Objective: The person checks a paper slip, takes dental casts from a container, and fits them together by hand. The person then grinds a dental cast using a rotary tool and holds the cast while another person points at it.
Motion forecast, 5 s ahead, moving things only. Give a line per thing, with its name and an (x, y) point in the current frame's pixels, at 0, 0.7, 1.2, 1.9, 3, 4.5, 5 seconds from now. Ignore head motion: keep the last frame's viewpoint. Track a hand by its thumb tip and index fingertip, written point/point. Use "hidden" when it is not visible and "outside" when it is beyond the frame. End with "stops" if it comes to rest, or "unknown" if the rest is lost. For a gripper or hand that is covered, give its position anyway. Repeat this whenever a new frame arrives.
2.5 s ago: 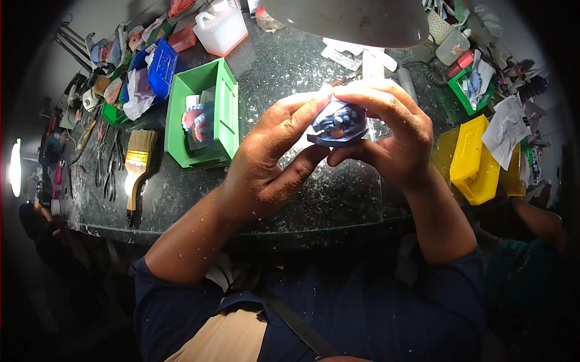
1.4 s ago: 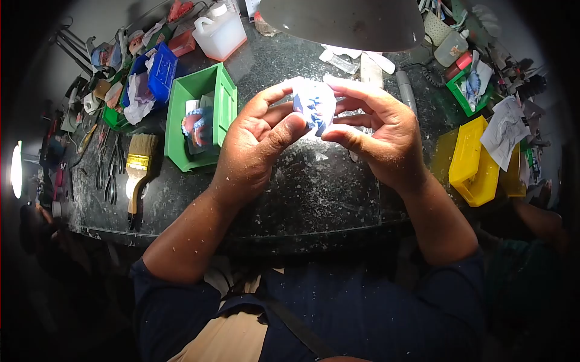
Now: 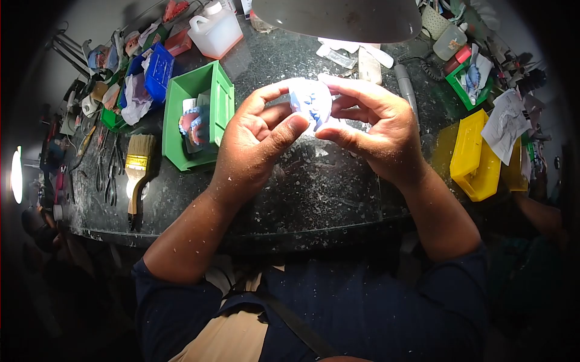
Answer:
small blue dental cast: (301, 106) (300, 105) (288, 99) (308, 161) (305, 166) stops
blue dental cast with pink patch: (320, 105) (320, 104) (341, 82) (347, 96) (316, 146) (306, 121) (324, 115)
left hand: (302, 120)/(293, 85) (302, 119)/(294, 86) (293, 121)/(286, 82) (312, 173)/(317, 133) (305, 140)/(309, 122) (288, 109)/(303, 101) (300, 124)/(311, 100)
right hand: (321, 138)/(325, 85) (323, 137)/(325, 85) (370, 95)/(342, 67) (397, 73)/(331, 82) (346, 113)/(310, 128) (328, 123)/(303, 128) (357, 81)/(323, 122)

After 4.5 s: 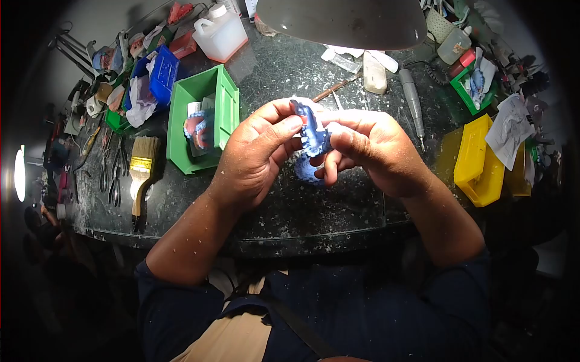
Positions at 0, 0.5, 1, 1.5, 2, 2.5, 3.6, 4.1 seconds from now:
blue dental cast with pink patch: (311, 128) (329, 121) (326, 112) (310, 103) (307, 102) (309, 110) (283, 117) (282, 117)
gray rotary handpiece: (411, 101) (411, 101) (411, 95) (439, 80) (415, 154) (414, 160) (413, 177) (416, 175)
left hand: (293, 115)/(308, 107) (305, 131)/(316, 106) (311, 139)/(312, 113) (300, 134)/(295, 109) (300, 133)/(292, 107) (302, 130)/(295, 109) (284, 124)/(279, 114) (288, 127)/(282, 118)
right hand: (333, 130)/(308, 134) (362, 87)/(328, 129) (403, 89)/(419, 78) (441, 49)/(431, 73) (373, 147)/(379, 113) (347, 147)/(356, 110) (354, 172)/(358, 130) (355, 169)/(358, 126)

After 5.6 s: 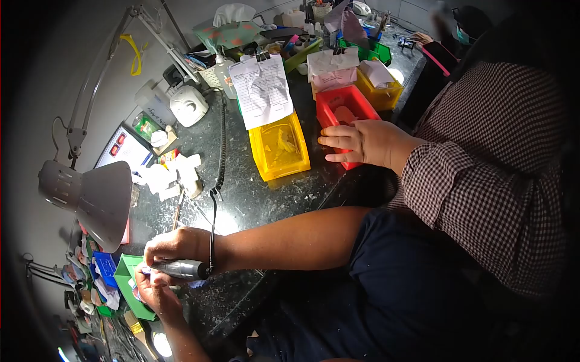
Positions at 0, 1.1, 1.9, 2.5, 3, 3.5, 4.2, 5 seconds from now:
gray rotary handpiece: (181, 269) (181, 271) (176, 270) hidden hidden hidden hidden (200, 234)
pale gray dental cast: hidden (355, 135) (355, 135) (363, 140) (353, 129) (341, 117) (284, 161) (169, 243)
small partial denture: hidden hidden hidden hidden hidden (363, 109) (291, 157) (148, 258)
left hand: (151, 280)/(149, 263) (153, 276)/(142, 258) (145, 280)/(140, 274) (372, 140)/(364, 125) (351, 130)/(345, 124) (351, 101)/(343, 98) (268, 178)/(256, 163) (136, 278)/(140, 267)
right hand: (161, 284)/(156, 263) (168, 270)/(149, 260) (168, 253)/(165, 250) (171, 253)/(167, 249) (176, 253)/(171, 249) (174, 255)/(168, 250) (176, 254)/(169, 248) (176, 225)/(168, 218)

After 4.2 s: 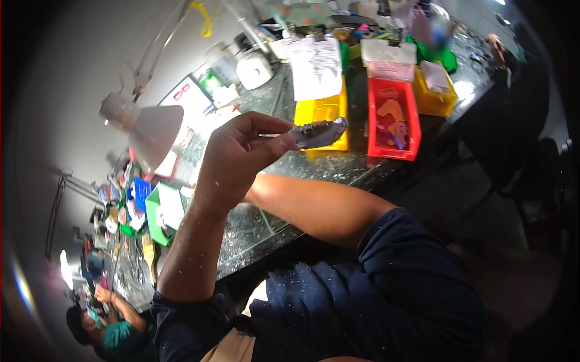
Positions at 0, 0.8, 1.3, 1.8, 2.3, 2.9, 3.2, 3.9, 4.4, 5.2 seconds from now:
gray rotary handpiece: hidden (230, 181) (224, 196) (210, 156) (206, 165) (216, 176) (210, 178) (204, 176) (205, 172) (239, 98)
pale gray dental cast: (318, 134) (202, 180) (210, 182) (209, 175) (206, 184) (208, 190) (195, 190) (189, 190) (190, 186) (194, 187)
small partial denture: (314, 127) (178, 185) (184, 186) (182, 182) (183, 192) hidden hidden hidden hidden hidden
left hand: (288, 139)/(284, 126) (162, 199)/(169, 192) (173, 199)/(177, 193) (175, 198)/(170, 190) (185, 200)/(172, 186) (192, 202)/(181, 191) (191, 198)/(181, 186) (191, 192)/(187, 186) (187, 193)/(184, 187) (190, 198)/(174, 185)
right hand: (206, 193)/(202, 187) (214, 168)/(209, 160) (205, 186)/(210, 176) (195, 164)/(194, 154) (191, 184)/(190, 161) (196, 191)/(192, 167) (191, 189)/(190, 168) (194, 186)/(197, 166) (191, 187)/(198, 167) (232, 115)/(234, 107)

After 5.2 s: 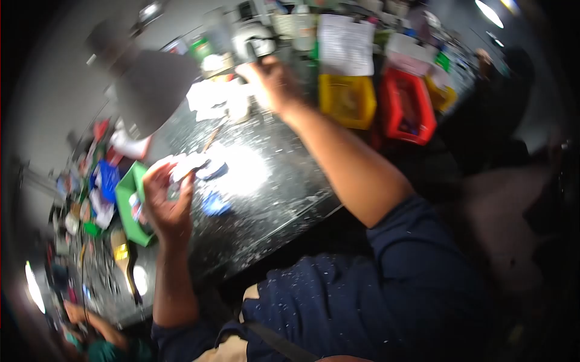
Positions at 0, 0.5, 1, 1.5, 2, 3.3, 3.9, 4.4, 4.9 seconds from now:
gray rotary handpiece: (255, 62) (269, 89) (276, 104) stops
pale gray dental cast: (186, 167) (181, 173) (187, 170) (190, 173) (185, 171) (186, 170) (185, 169) (175, 162) (182, 166)
folded paper slip with binder clip: (408, 54) (408, 54) (408, 54) (408, 54) (408, 55) (415, 28) (409, 55) (404, 52) (411, 55)
left hand: (186, 179)/(165, 161) (190, 179)/(151, 156) (191, 181)/(157, 157) (189, 179)/(164, 157) (186, 175)/(163, 155) (190, 173)/(170, 154) (187, 173)/(171, 153) (164, 165)/(179, 157) (170, 168)/(180, 160)
right hand: (241, 80)/(242, 72) (262, 93)/(276, 84) (256, 100)/(273, 78) (418, 41)/(426, 41) (431, 38)/(424, 50) (443, 37)/(439, 34) (422, 73)/(424, 70) (417, 67)/(420, 61) (436, 41)/(437, 42)

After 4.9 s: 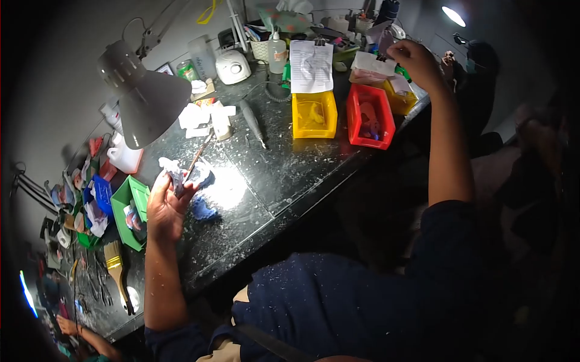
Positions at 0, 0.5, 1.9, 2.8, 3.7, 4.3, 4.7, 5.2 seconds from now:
pale gray dental cast: (174, 175) (175, 175) (175, 172) (174, 169) (176, 170) (175, 170) (183, 183) (188, 187)
small partial denture: hidden hidden hidden (178, 168) (180, 167) (186, 145) (184, 149) (183, 155)
left hand: (163, 176)/(172, 170) (166, 175)/(174, 169) (160, 174)/(172, 162) (174, 178)/(170, 164) (177, 179)/(171, 165) (168, 175)/(167, 166) (186, 193)/(170, 159) (194, 200)/(174, 156)
right hand: (389, 51)/(391, 52) (373, 96)/(376, 91) (182, 192)/(176, 162) (182, 171)/(185, 164) (183, 172)/(185, 162) (191, 137)/(187, 141) (190, 141)/(186, 146) (186, 150)/(183, 155)

